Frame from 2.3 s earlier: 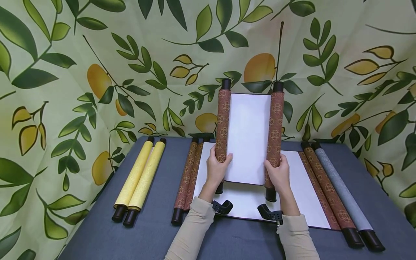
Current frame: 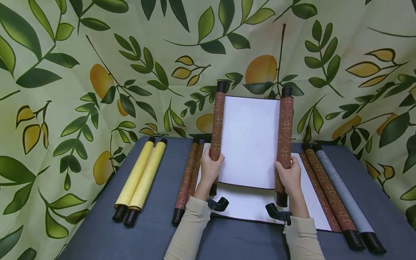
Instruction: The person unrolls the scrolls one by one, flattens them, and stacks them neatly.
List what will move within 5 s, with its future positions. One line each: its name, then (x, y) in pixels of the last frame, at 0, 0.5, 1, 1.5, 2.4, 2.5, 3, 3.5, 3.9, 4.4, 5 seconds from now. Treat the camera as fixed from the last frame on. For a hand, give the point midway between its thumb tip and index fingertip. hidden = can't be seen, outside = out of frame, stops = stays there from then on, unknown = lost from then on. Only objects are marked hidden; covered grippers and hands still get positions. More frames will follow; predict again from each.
left hand: (221, 150) (220, 150) (218, 149) (218, 150) (211, 147) (211, 146) (212, 149) (210, 148) (211, 148) (210, 147) (206, 149)
right hand: (285, 159) (282, 159) (286, 159) (290, 158) (294, 159) (293, 159) (292, 159) (294, 161) (296, 159) (298, 159) (303, 158)

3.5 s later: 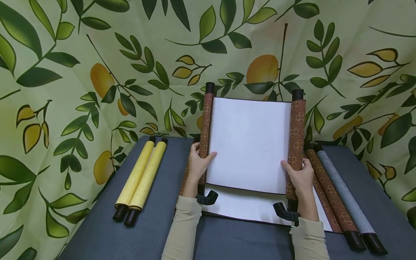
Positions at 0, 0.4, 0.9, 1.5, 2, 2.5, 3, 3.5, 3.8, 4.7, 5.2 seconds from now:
left hand: (210, 148) (212, 148) (211, 147) (206, 149) (198, 149) (195, 150) (196, 151) (195, 152) (194, 151) (189, 148) (189, 149)
right hand: (294, 161) (297, 160) (299, 159) (304, 158) (300, 162) (298, 163) (304, 161) (301, 162) (304, 163) stops

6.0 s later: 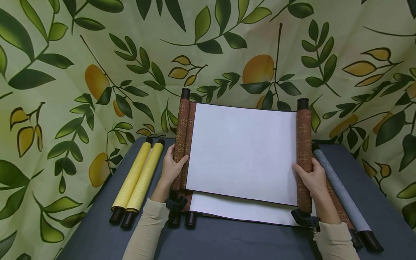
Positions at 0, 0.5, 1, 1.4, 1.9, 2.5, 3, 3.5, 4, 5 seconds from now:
left hand: (184, 149) (182, 149) (181, 149) (180, 149) (179, 149) (179, 149) stops
right hand: (304, 162) (306, 162) (307, 160) (309, 162) (309, 162) (310, 161) (313, 160) (315, 160) (317, 159) (323, 158)

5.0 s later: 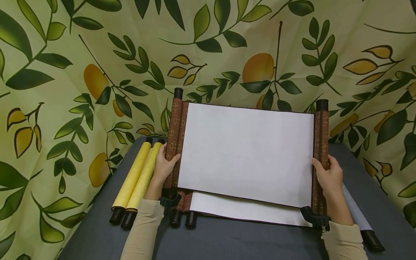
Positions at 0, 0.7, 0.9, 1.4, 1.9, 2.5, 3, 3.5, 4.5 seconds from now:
brown patterned scroll: (246, 153) (246, 155) (245, 155) (244, 156) (243, 158) (241, 163) (237, 173) (238, 178) (239, 180)
left hand: (175, 149) (174, 151) (174, 152) (173, 152) (172, 154) (171, 158) (171, 166) (170, 168) (175, 171)
right hand: (324, 157) (324, 158) (324, 156) (327, 153) (325, 154) (317, 158) (311, 168) (309, 169) (309, 171)

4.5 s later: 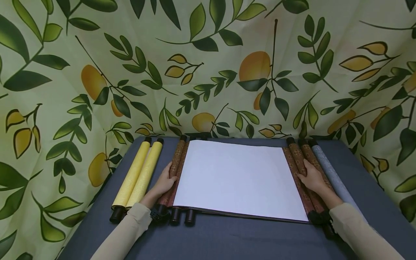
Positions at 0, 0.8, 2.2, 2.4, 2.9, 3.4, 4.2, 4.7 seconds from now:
yellow scroll: (138, 176) (138, 176) (138, 176) (138, 176) (139, 175) (142, 172) (156, 155) (165, 143)
left hand: (174, 170) (171, 170) (124, 175) (124, 177) (128, 179) (134, 181) (149, 167) (160, 160)
right hand: (307, 168) (308, 170) (170, 191) (151, 198) (141, 199) (139, 199) (162, 182) (180, 173)

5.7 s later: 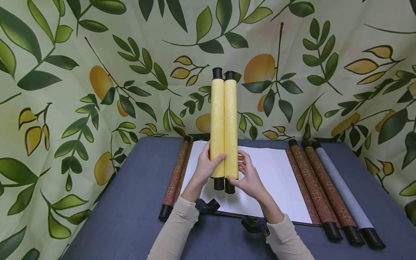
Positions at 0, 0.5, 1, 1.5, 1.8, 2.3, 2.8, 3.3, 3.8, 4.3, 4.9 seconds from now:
yellow scroll: (224, 128) (232, 130) (236, 132) (237, 133) (239, 133) (241, 133) (237, 133) (236, 133) (240, 134) (244, 136) (243, 135)
left hand: (223, 146) (232, 147) (234, 150) (236, 152) (235, 152) (230, 148) (225, 147) (226, 149) (226, 152) (230, 153) (222, 148)
right hand: (234, 166) (240, 165) (246, 162) (249, 161) (249, 160) (253, 159) (250, 159) (252, 159) (256, 160) (257, 160) (264, 158)

